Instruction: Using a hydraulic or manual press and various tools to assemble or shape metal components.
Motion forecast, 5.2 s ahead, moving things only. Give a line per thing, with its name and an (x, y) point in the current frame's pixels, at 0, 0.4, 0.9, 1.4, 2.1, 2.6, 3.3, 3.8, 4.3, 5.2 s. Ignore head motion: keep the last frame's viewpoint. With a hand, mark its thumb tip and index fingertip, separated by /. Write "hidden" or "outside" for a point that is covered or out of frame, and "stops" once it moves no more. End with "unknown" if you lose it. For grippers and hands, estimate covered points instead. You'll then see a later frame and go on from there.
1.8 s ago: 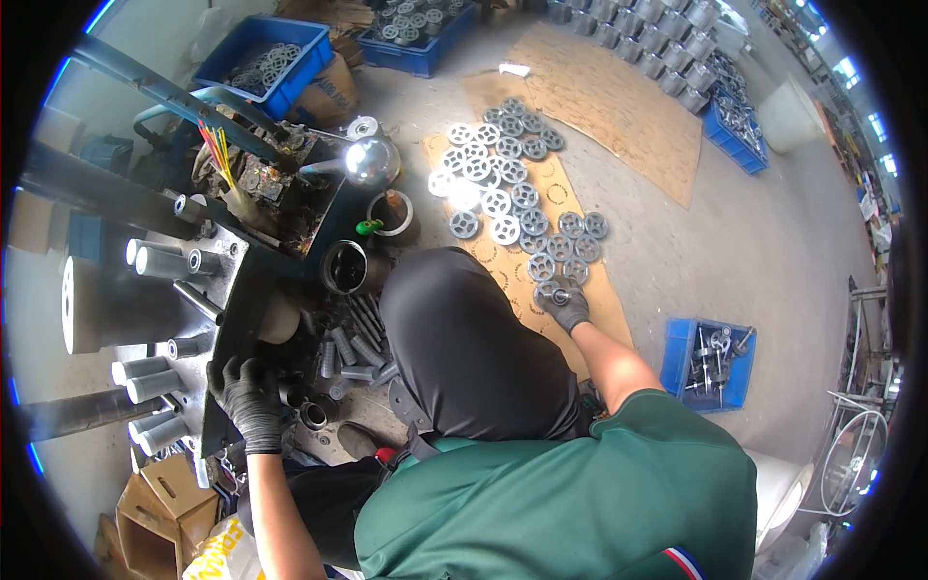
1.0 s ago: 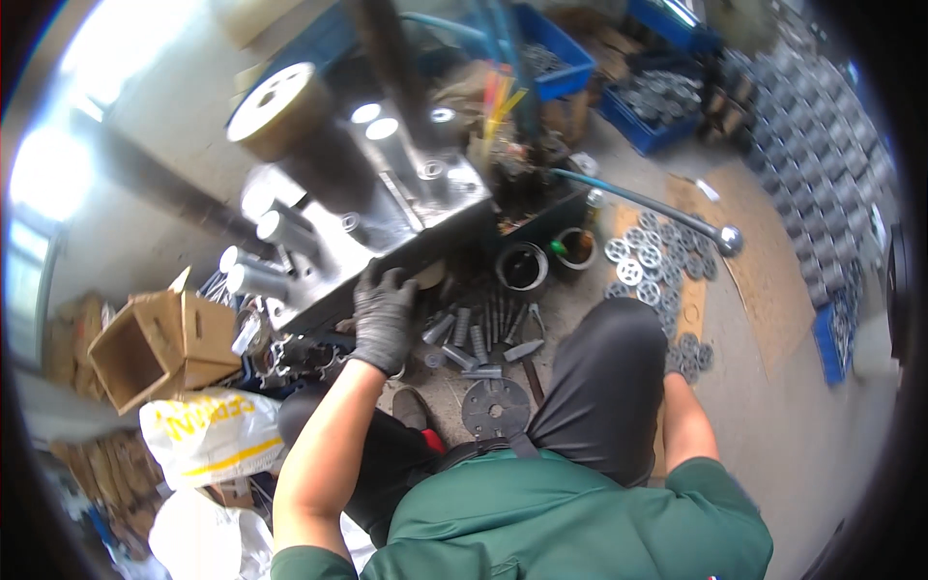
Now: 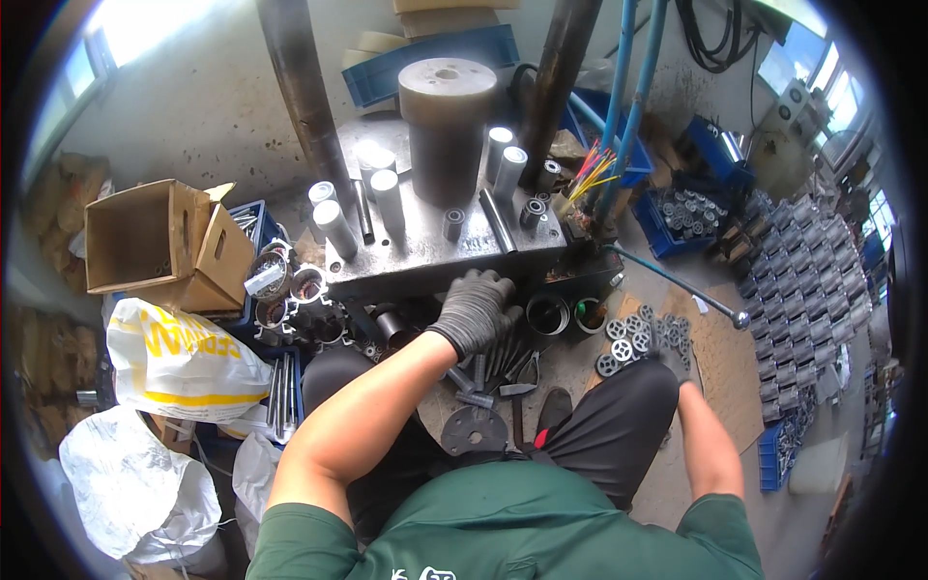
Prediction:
steel shaft with gear wheel: (660, 342) (530, 294) (531, 325) (515, 302) (453, 101) (431, 52) (440, 51) stops
long steel sleeve tube: (496, 220) (496, 220) (494, 219) (490, 209) (401, 5) outside outside outside stops
blue press lever with ball knob: (677, 281) (677, 281) (673, 278) (666, 274) (664, 274) (667, 275) (652, 300) (652, 300) (653, 299) (656, 291)
left hand: (515, 312)/(505, 292) (561, 316)/(552, 292) (552, 333)/(550, 336) (532, 301)/(528, 304) (470, 91)/(469, 87) (450, 49)/(448, 47) (459, 33)/(428, 16) (460, 26)/(439, 18) (449, 42)/(436, 17) (449, 39)/(438, 19)
right hand: (643, 363)/(646, 352) (582, 319)/(579, 283) (712, 298)/(714, 291) (685, 316)/(685, 299) (682, 318)/(684, 309) (678, 319)/(682, 309) (668, 375)/(671, 374) (668, 374)/(673, 373) (672, 371)/(674, 367) (682, 361)/(677, 349)

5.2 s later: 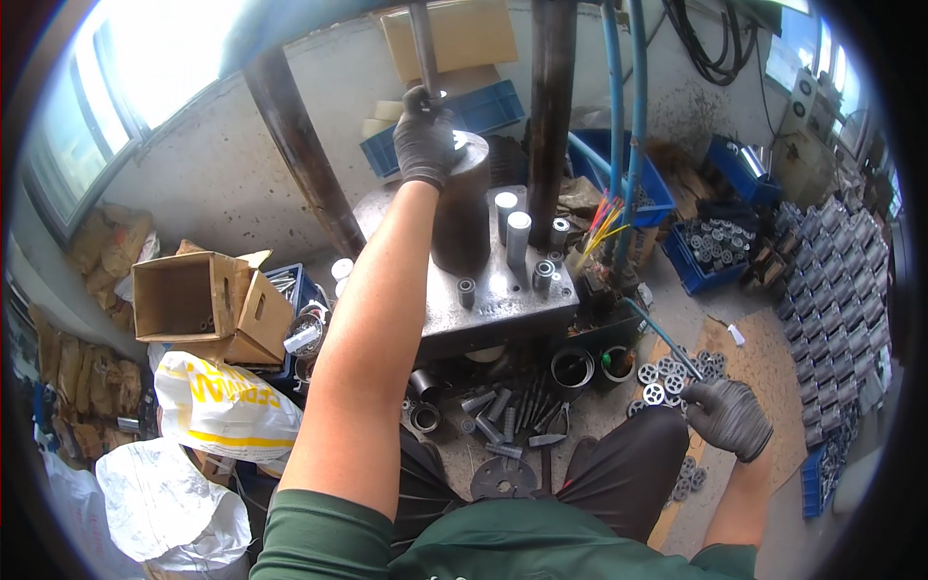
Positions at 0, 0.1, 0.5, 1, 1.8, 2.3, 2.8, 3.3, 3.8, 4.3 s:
long steel sleeve tube: (423, 48) (425, 48) (426, 52) (426, 50) (425, 54) (426, 61) (428, 67) (428, 73) stops
blue press lever with ball knob: (668, 341) (670, 339) (669, 338) (681, 266) (670, 340) (668, 348) (670, 339) (669, 339) (670, 340) (671, 333)
left hand: (443, 111)/(430, 93) (443, 111)/(430, 94) (443, 110)/(430, 97) (457, 106)/(437, 96) (426, 96)/(431, 101) (428, 106)/(437, 100) (427, 116)/(439, 106) (428, 118)/(441, 111) stops
right hand: (694, 410)/(689, 398) (697, 405)/(690, 391) (697, 405)/(691, 394) (719, 185)/(716, 170) (695, 402)/(690, 390) (686, 427)/(686, 422) (696, 405)/(689, 390) (696, 407)/(688, 393) (697, 408)/(687, 395) (707, 376)/(701, 361)

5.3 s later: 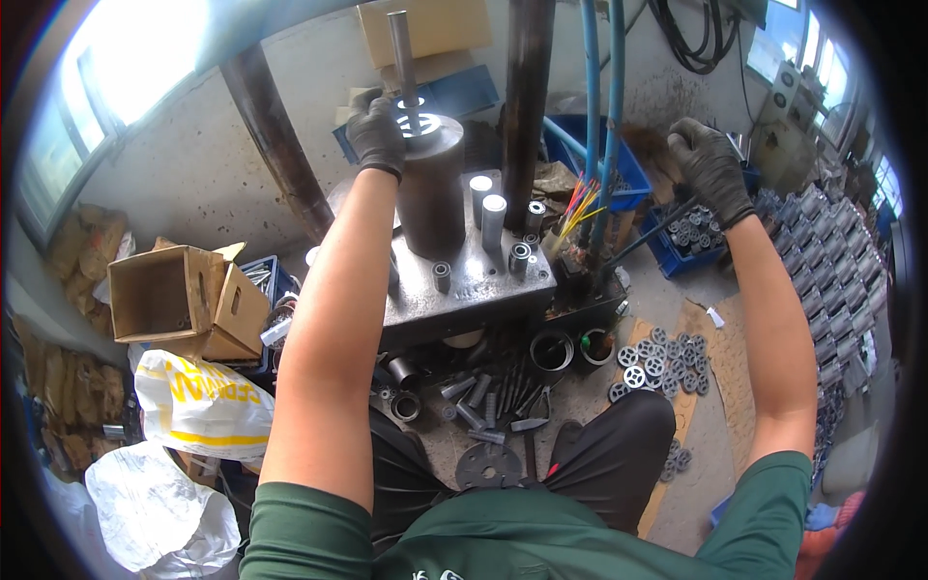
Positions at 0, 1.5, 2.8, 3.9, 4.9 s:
steel shaft with gear wheel: (415, 120) (414, 127) (416, 128) (422, 120) (405, 97)
long steel sleeve tube: (403, 57) (403, 57) (404, 57) (335, 66) (348, 40)
blue press lever with ball knob: (652, 229) (682, 313) (682, 313) (682, 313) (654, 211)
left hand: (381, 97)/(379, 86) (450, 275)/(447, 262) (410, 126)/(391, 115) (408, 86)/(389, 80) (400, 79)/(390, 71)
right hand: (673, 134)/(673, 134) (538, 328)/(533, 301) (443, 135)/(450, 140) (452, 148)/(447, 141) (658, 151)/(671, 135)

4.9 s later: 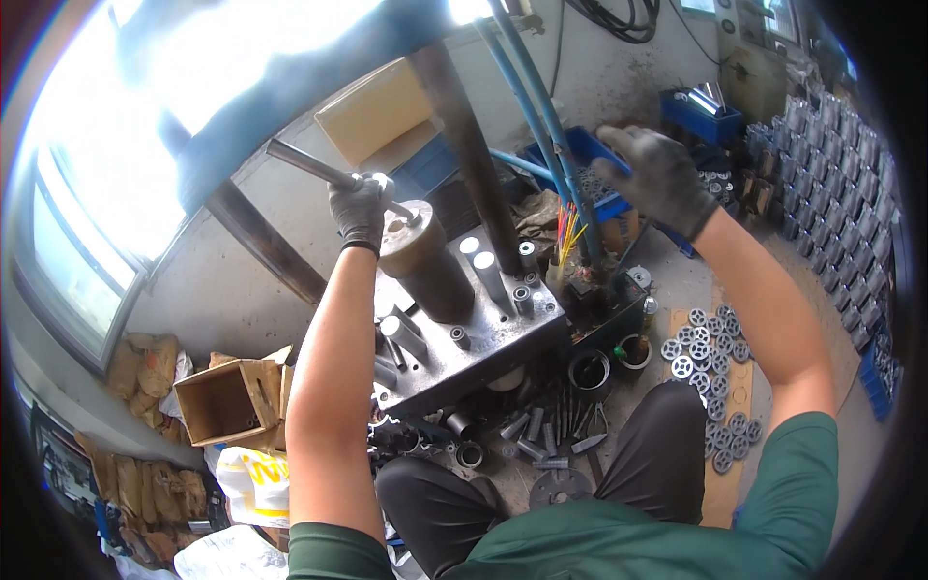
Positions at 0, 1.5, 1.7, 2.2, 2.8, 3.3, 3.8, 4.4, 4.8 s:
long steel sleeve tube: (312, 164) (344, 122) (344, 120) (346, 121) (346, 123) (345, 123) (346, 124) (348, 123) (341, 138)
blue press lever with ball knob: (616, 217) (657, 322) (660, 325) (659, 320) (659, 319) (657, 317) (656, 314) (629, 245) (637, 240)
left hand: (368, 180)/(358, 175) (387, 161)/(375, 158) (387, 161)/(375, 158) (388, 161)/(376, 158) (384, 162)/(377, 160) (384, 160)/(377, 160) (385, 164)/(376, 160) (381, 145)/(378, 159) (391, 171)/(390, 169)
right hand: (596, 161)/(606, 138) (694, 387)/(695, 382) (696, 398)/(699, 392) (700, 386)/(688, 373) (699, 386)/(689, 371) (696, 377)/(685, 362) (695, 362)/(683, 346) (610, 149)/(612, 153) (620, 159)/(621, 157)

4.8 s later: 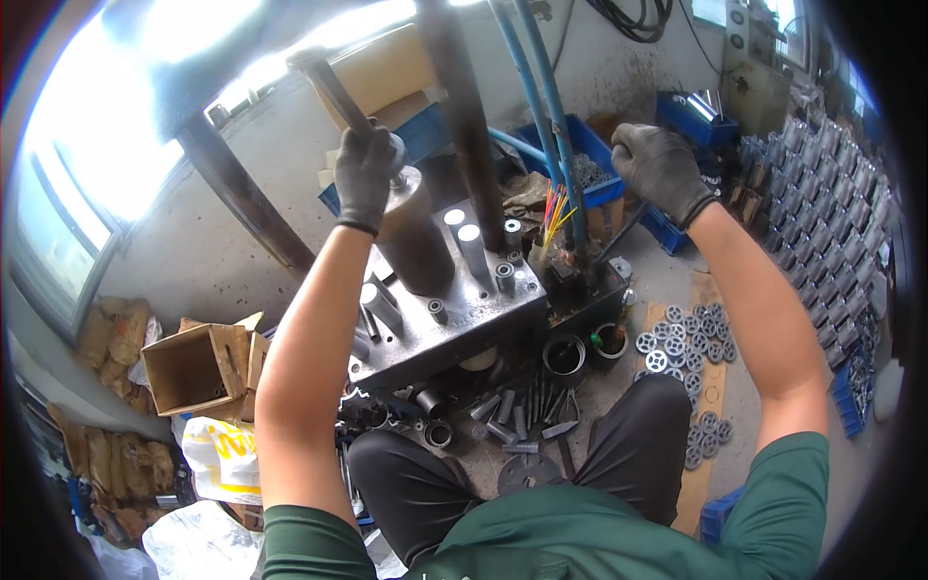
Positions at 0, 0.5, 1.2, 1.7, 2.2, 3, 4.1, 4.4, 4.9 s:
steel shaft with gear wheel: (386, 154) (462, 362) (452, 360) (495, 418) (679, 405) (729, 538) hidden hidden hidden
long steel sleeve tube: (336, 94) (373, 298) (408, 310) (415, 318) stops
blue press lever with ball knob: (628, 228) (652, 291) stops
left hand: (384, 132)/(383, 131) (416, 331)/(457, 322) (427, 320)/(453, 334) (483, 373)/(492, 388) (489, 371)/(492, 368) (498, 404)/(502, 396) (391, 553)/(385, 550) (384, 548)/(384, 546) outside
right hand: (621, 145)/(621, 143) (660, 201)/(658, 195) (632, 326)/(640, 302) (504, 391)/(481, 390) (697, 404)/(679, 372) (737, 524)/(734, 526) (603, 370)/(595, 365) (605, 345)/(596, 342) (627, 320)/(619, 317)

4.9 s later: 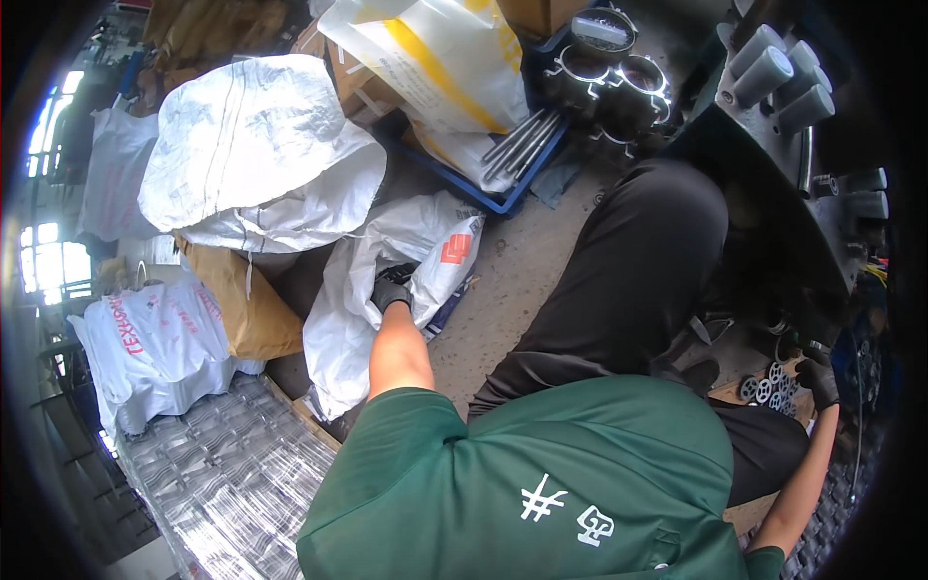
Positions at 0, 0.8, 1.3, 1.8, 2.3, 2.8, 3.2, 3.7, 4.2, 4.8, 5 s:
white woven sack with red mark: (380, 290) (385, 290) (385, 289) (450, 204) (450, 204) (450, 204) (450, 204) hidden hidden hidden hidden
bare stepped steel shaft: hidden hidden hidden (477, 169) (835, 171) (829, 261) (835, 272) (834, 317) (715, 466) (677, 480) (677, 474)
left hand: (400, 269)/(388, 266) (427, 265)/(415, 263) (424, 249)/(422, 250) (476, 185)/(466, 160) (827, 232)/(840, 199) (802, 275)/(805, 273) (803, 279)/(801, 275) (798, 308)/(808, 297) (750, 316)/(761, 311) (710, 279)/(717, 271) (700, 270)/(706, 262)
right hand: (805, 361)/(803, 348) (806, 363)/(804, 354) (800, 364)/(796, 356) (812, 335)/(812, 315) (853, 269)/(862, 249) (854, 252)/(860, 243) (875, 279)/(872, 256) (849, 310)/(831, 294) (730, 473)/(723, 465) (685, 475)/(677, 472) (690, 470)/(682, 467)

